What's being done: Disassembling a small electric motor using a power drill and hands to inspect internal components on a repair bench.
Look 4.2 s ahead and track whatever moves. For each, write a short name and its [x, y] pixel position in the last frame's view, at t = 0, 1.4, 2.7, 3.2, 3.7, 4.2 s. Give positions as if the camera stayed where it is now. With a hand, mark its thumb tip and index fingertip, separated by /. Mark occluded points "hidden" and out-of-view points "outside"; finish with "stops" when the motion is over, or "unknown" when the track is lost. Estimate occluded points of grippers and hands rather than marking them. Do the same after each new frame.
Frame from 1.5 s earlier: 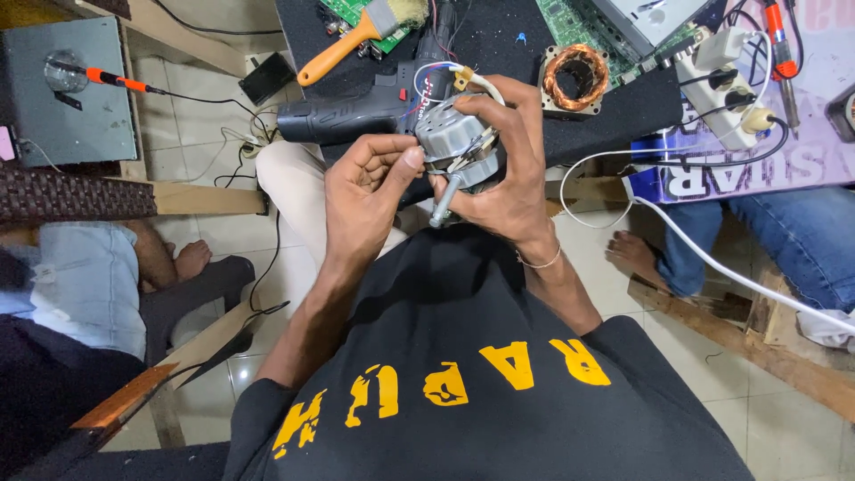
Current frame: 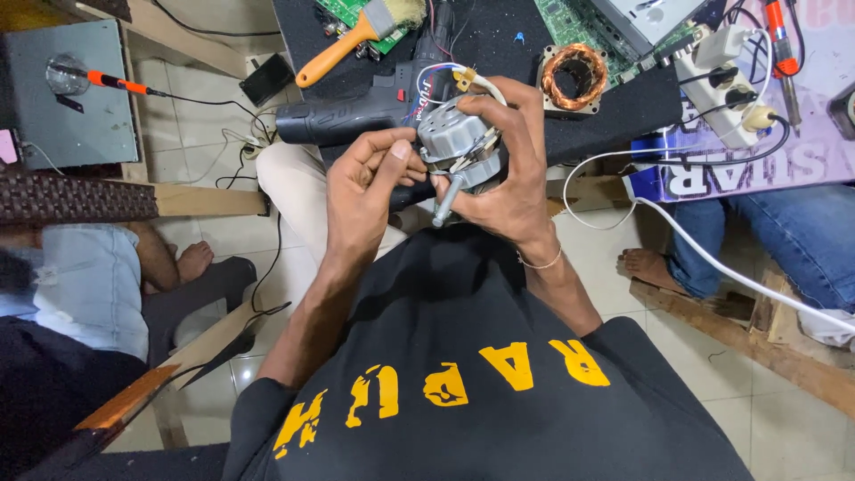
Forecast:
small silver electric motor with wires: [458, 144] [453, 142] [469, 133] [477, 124] [472, 113] [479, 111]
left hand: [405, 146]/[415, 133] [414, 150]/[412, 142] [379, 142]/[349, 89] [389, 138]/[363, 91] stops
right hand: [431, 171]/[462, 105] [423, 164]/[453, 100] [445, 164]/[478, 87] [458, 154]/[487, 80] [465, 138]/[484, 67] [494, 127]/[489, 63]

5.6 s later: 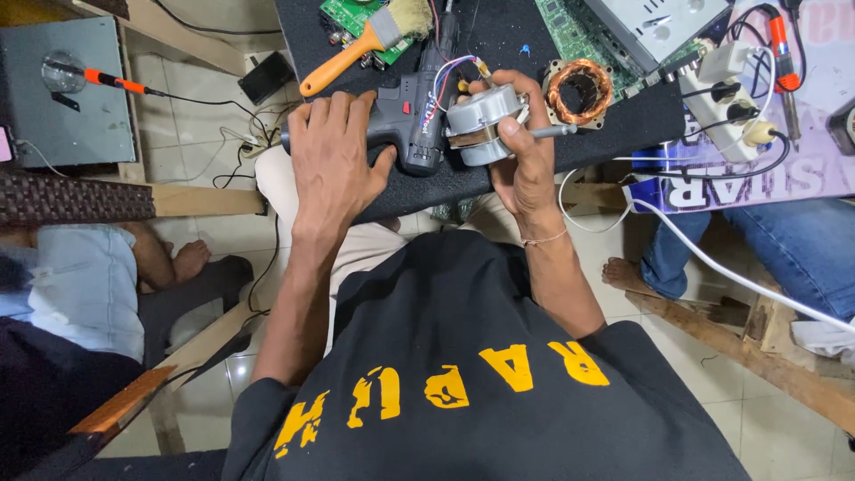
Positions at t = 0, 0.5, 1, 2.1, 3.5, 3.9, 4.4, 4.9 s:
left hand: [392, 147]/[369, 97] [393, 148]/[374, 102] [392, 147]/[370, 100] [388, 148]/[391, 82] [472, 121]/[489, 107] [472, 126]/[508, 116] [424, 116]/[431, 95] [386, 143]/[386, 79]
right hand: [502, 124]/[496, 79] [503, 142]/[498, 91] [503, 123]/[499, 77] [512, 113]/[508, 71] [525, 176]/[508, 81] [522, 122]/[513, 95] [511, 138]/[517, 99] [526, 134]/[517, 90]

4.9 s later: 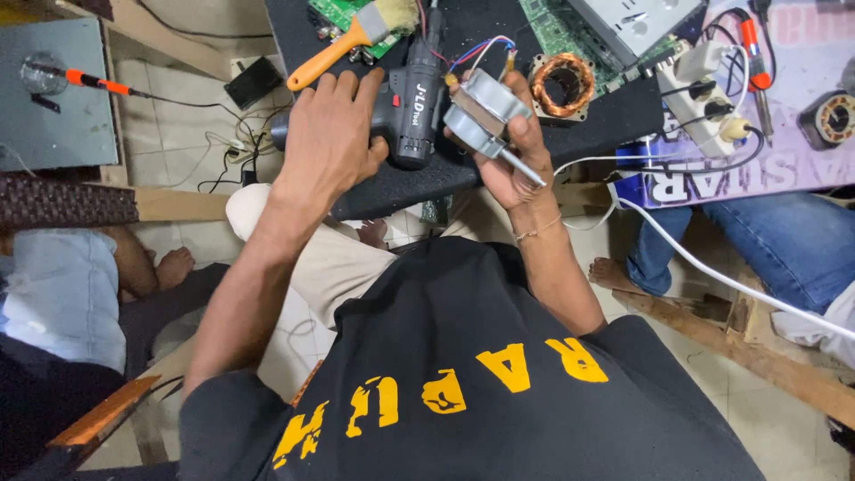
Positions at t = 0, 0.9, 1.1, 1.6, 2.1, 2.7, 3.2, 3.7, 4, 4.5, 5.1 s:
small silver electric motor with wires: [485, 114] [512, 84] [523, 73] [521, 21] [495, 22] [482, 27] [485, 26] [483, 25] [484, 26] [480, 26] [478, 30]
black cordless power drill: [402, 116] [376, 170] [362, 178] [330, 224] [356, 242] [356, 226] [358, 219] [334, 203] [355, 222] stops
left hand: [376, 137]/[375, 73] [371, 185]/[359, 163] [349, 176]/[351, 164] [359, 245]/[336, 256] [380, 265]/[362, 243] [373, 240]/[367, 224] [369, 229]/[369, 225] [370, 239]/[366, 221] [382, 247]/[373, 237] [383, 252]/[377, 244] [393, 251]/[384, 241]
right hand: [514, 123]/[504, 81] [563, 83]/[493, 44] [576, 71]/[512, 29] [581, 16]/outside [553, 13]/outside [536, 23]/outside [540, 25]/outside [536, 22]/outside [539, 26]/outside [533, 28]/outside [531, 19]/outside

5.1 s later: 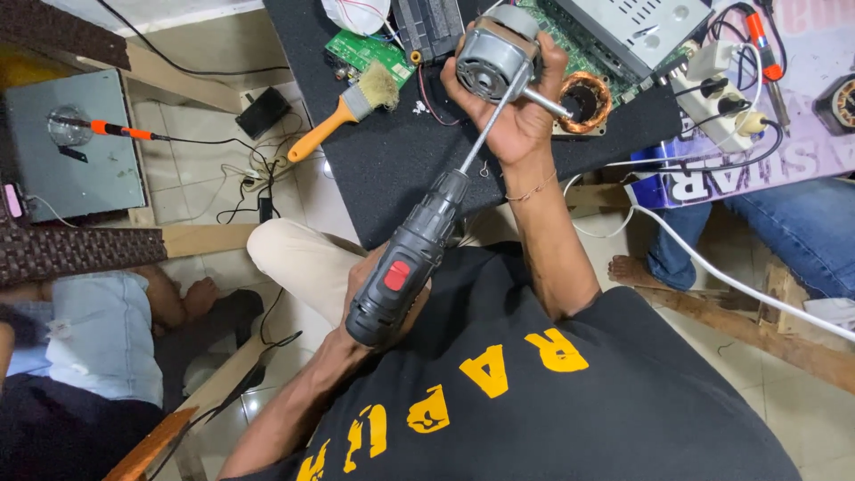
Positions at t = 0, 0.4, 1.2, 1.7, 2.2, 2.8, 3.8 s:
small silver electric motor with wires: [496, 56] [491, 55] [496, 57] [496, 59] [493, 62] [513, 65] [523, 112]
black cordless power drill: [403, 262] [398, 264] [400, 265] [408, 268] [419, 279] [386, 282] [397, 230]
left hand: [428, 276]/[419, 267] [429, 279]/[417, 271] [431, 279]/[415, 271] [439, 274]/[437, 262] [471, 229]/[460, 229] [421, 275]/[407, 273] [373, 217]/[381, 205]
right hand: [549, 42]/[492, 19] [544, 43]/[495, 20] [550, 43]/[491, 22] [549, 41]/[495, 21] [549, 50]/[490, 25] [565, 50]/[495, 19] [579, 79]/[518, 70]

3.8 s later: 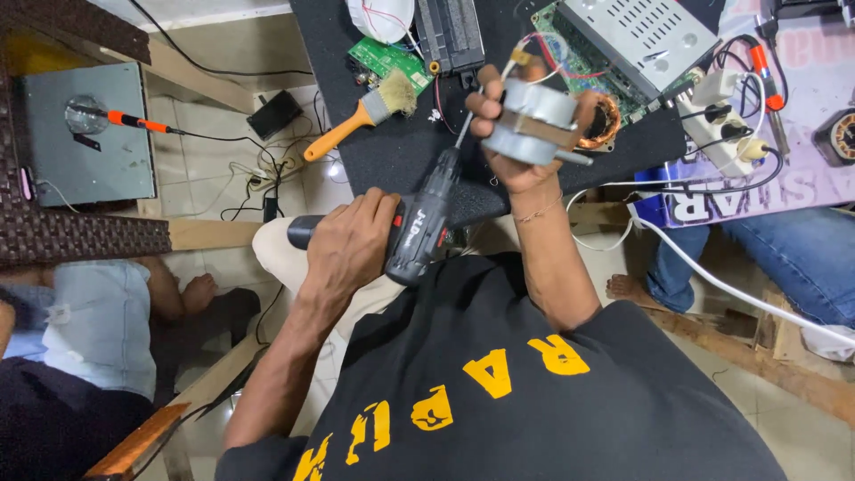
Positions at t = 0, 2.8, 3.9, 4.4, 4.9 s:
black cordless power drill: [407, 231] [438, 211] [447, 197] stops
left hand: [384, 217]/[393, 206] [394, 220]/[424, 169] [420, 220]/[439, 161] [422, 218]/[439, 164] [413, 211]/[438, 155]

